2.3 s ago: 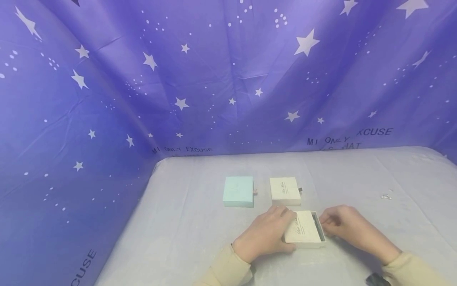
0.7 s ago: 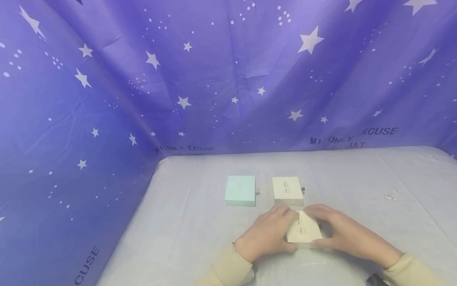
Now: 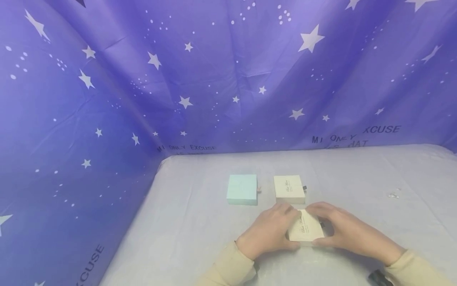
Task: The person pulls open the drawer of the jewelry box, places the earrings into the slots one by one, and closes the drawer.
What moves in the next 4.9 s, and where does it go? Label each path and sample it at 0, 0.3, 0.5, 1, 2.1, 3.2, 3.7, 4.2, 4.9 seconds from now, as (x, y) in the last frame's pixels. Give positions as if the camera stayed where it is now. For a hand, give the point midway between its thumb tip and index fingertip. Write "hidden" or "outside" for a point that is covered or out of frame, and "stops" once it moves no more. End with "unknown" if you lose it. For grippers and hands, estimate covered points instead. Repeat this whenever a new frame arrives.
cream drawer jewelry box: (306, 227) (311, 224) (317, 220) (332, 210) (342, 191) stops
left hand: (306, 232) (312, 227) (318, 223) (333, 214) (345, 192) (341, 191) (326, 185) (306, 185) (295, 191)
right hand: (315, 228) (319, 225) (325, 223) (341, 215) (353, 191) (347, 191) (331, 186) (313, 187) (302, 191)

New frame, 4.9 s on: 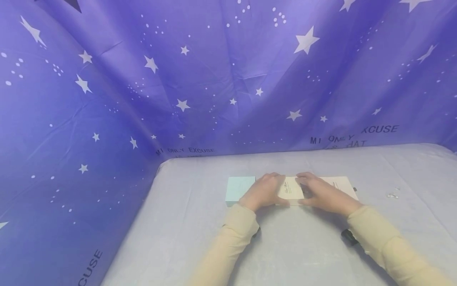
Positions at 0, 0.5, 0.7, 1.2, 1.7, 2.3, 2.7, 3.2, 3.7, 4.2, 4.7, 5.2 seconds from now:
ivory drawer jewelry box: (288, 191) (289, 191) (289, 192) (290, 197) (293, 210) (295, 229) (295, 229) (294, 229) (295, 229) (298, 228) (302, 228) (304, 228)
left hand: (294, 192) (293, 193) (293, 195) (294, 203) (295, 215) (298, 232) stops
right hand: (301, 193) (300, 194) (301, 194) (304, 199) (306, 213) (308, 231) (307, 232) (316, 229) (315, 231) (325, 230) (337, 228) (342, 227)

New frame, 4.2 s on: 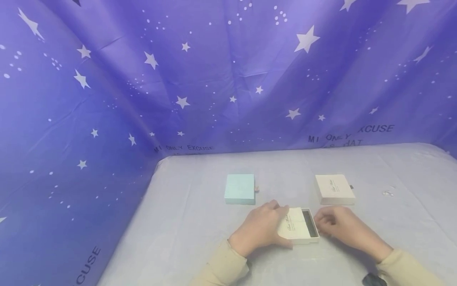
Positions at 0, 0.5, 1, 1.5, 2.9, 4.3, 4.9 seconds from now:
right hand: (323, 227) (334, 225) (339, 224) (341, 221) (386, 194) (398, 197) (400, 196)

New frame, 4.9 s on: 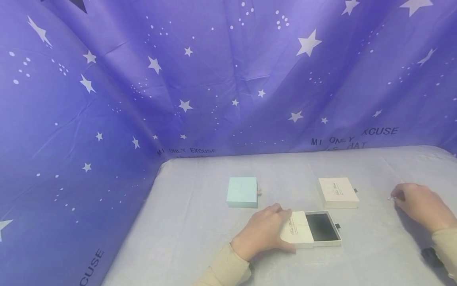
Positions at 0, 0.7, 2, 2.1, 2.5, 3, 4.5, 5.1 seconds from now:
small silver earring: (391, 199) (392, 198) (388, 194) (388, 194) (386, 193) (383, 194) (359, 205) (345, 210)
right hand: (405, 200) (407, 195) (396, 194) (396, 194) (394, 194) (393, 195) (367, 206) (353, 213)

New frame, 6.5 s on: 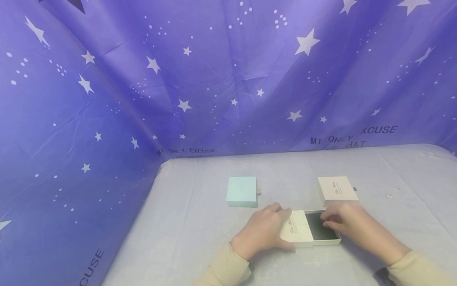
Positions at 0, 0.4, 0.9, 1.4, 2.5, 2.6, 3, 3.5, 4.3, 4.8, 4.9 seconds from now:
right hand: (329, 226) (326, 227) (323, 227) (328, 227) (324, 221) (323, 221) (323, 224) (325, 226) (329, 219) (356, 206) (362, 205)

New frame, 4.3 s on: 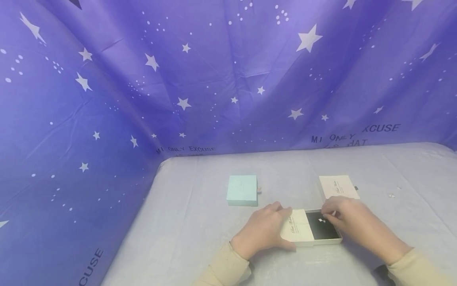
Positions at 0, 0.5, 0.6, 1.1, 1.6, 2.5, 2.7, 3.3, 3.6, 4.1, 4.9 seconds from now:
small silver earring: (391, 195) (391, 195) (391, 195) (391, 195) hidden hidden hidden (387, 195) (383, 194) (375, 194) (345, 206)
right hand: (330, 219) (358, 206) (364, 205) (385, 198) (396, 196) (400, 200) (400, 200) (396, 196) (391, 195) (382, 196) (352, 209)

